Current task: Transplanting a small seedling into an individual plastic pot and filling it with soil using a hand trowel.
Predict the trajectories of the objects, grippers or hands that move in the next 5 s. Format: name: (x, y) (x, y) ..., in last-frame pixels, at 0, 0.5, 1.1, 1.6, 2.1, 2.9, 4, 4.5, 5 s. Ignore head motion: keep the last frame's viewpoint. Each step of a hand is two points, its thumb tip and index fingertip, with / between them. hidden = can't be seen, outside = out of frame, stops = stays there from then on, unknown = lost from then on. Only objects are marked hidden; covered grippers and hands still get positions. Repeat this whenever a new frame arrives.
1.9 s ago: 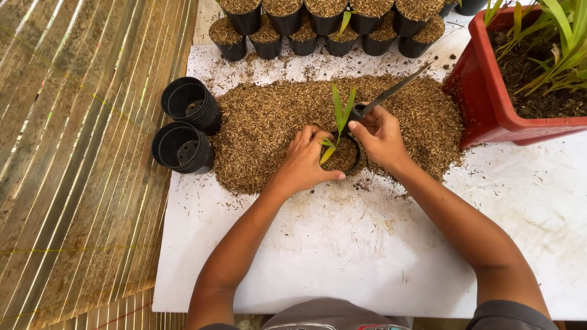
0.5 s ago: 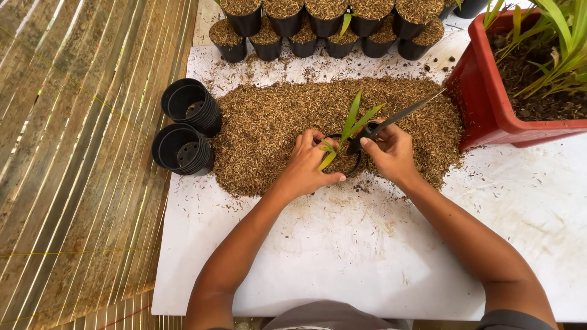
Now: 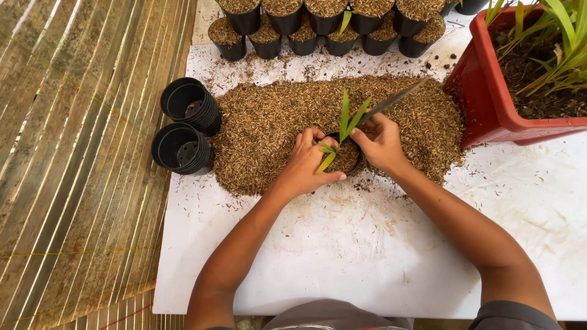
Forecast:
black hand trowel: (378, 108) (372, 109) (387, 118) (392, 121) (404, 105) (385, 127) (373, 123) (395, 143) (383, 133)
left hand: (342, 179)/(333, 152) (342, 177)/(334, 152) (340, 178)/(334, 153) (335, 178)/(337, 150) (339, 181)/(334, 142) (342, 186)/(326, 137) (347, 183)/(322, 136) (349, 179)/(309, 126) (329, 178)/(324, 125)
right hand: (348, 131)/(348, 115) (342, 132)/(343, 117) (358, 137)/(361, 123) (359, 135)/(362, 123) (370, 125)/(373, 113) (404, 144)/(403, 135) (392, 142)/(389, 136) (415, 157)/(411, 147) (406, 147)/(403, 137)

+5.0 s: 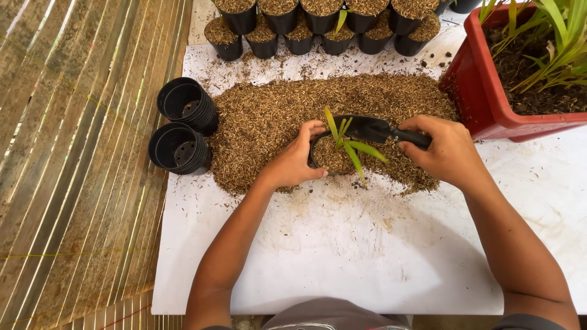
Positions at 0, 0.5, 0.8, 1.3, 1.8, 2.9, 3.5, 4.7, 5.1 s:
black hand trowel: (381, 131) (372, 128) (370, 127) (377, 124) (387, 118) (377, 121) (384, 118) (378, 122) (384, 119)
left hand: (327, 177)/(322, 124) (337, 184)/(324, 133) (338, 182)/(324, 134) (341, 181)/(321, 132) (336, 177)/(321, 128) (321, 173)/(318, 128) (329, 179)/(320, 130) stops
right hand: (404, 145)/(400, 136) (392, 135)/(389, 127) (392, 134)/(389, 126) (400, 134)/(396, 124) (412, 130)/(411, 120) (401, 131)/(395, 121) (409, 126)/(404, 119) (404, 129)/(398, 123) (409, 125)/(407, 118)

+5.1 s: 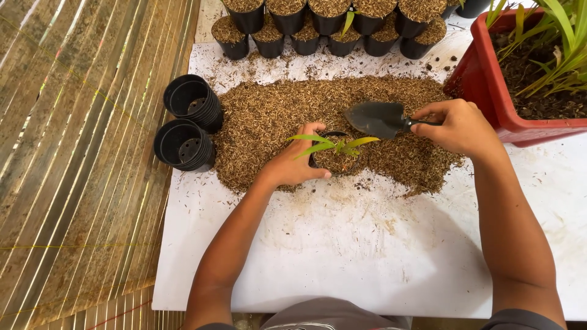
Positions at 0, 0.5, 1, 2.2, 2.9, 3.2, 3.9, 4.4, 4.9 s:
black hand trowel: (389, 121) (376, 130) (380, 127) (373, 127) (395, 92) (395, 87) (397, 119) (377, 144) (383, 134)
left hand: (331, 178)/(326, 131) (332, 182)/(324, 134) (330, 179)/(322, 129) (323, 172)/(320, 129) (323, 175)/(321, 133) (338, 182)/(327, 137) (337, 147)/(341, 146) (332, 143)/(336, 142) (331, 144)/(336, 144)
right hand: (415, 128)/(412, 121) (395, 136)/(390, 129) (404, 133)/(398, 126) (398, 133)/(393, 126) (402, 127)/(395, 104) (395, 97)/(395, 104) (377, 116)/(382, 126) (364, 137)/(365, 141) (372, 129)/(376, 141)

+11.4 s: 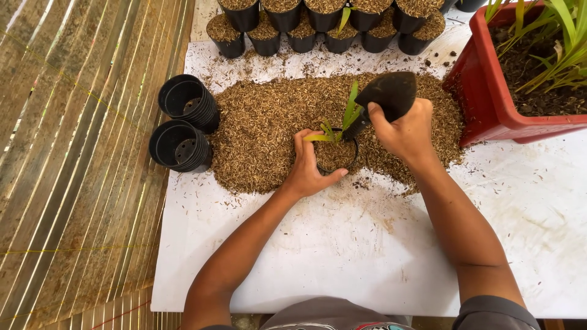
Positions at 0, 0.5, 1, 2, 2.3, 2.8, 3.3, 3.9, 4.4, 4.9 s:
black hand trowel: (378, 103) (377, 101) (374, 102) (381, 100) (380, 102) (380, 101) (379, 78) (372, 126) (372, 124) (364, 121)
small green seedling: (339, 133) (340, 134) (341, 136) (344, 140) stops
right hand: (365, 98)/(377, 125) (364, 96)/(376, 124) (360, 95)/(375, 123) (373, 95)/(385, 119) (370, 98)/(381, 121) (364, 103)/(368, 114) (393, 104)/(389, 85) (387, 132)/(386, 129) (389, 126)/(385, 124) (382, 125)/(377, 122)

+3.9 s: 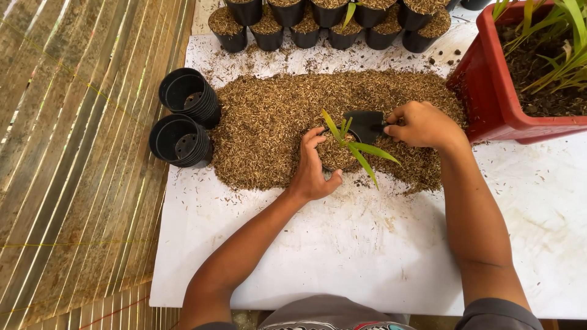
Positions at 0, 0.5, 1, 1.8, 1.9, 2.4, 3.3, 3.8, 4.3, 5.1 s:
black hand trowel: (374, 125) (374, 123) (366, 120) (391, 118) (383, 120) (369, 122) (386, 110) (367, 120) (363, 118) (382, 113)
small green seedling: (347, 142) (346, 143) (347, 142) (347, 140) (347, 141) (348, 144) (344, 144) (339, 145) (336, 145) (333, 140)
left hand: (337, 174)/(326, 141) (337, 175)/(327, 141) (344, 173)/(326, 144) (348, 171)/(324, 140) (346, 170)/(324, 141) (350, 174)/(325, 142) (343, 170)/(321, 141) (343, 169)/(321, 142) (348, 171)/(320, 143) (349, 172)/(324, 139)
right hand: (389, 131)/(388, 128) (391, 126)/(387, 123) (384, 124)/(379, 121) (411, 125)/(407, 117) (404, 129)/(402, 123) (391, 126)/(387, 124) (407, 119)/(402, 106) (385, 124)/(381, 119) (383, 121)/(376, 116) (402, 121)/(398, 113)

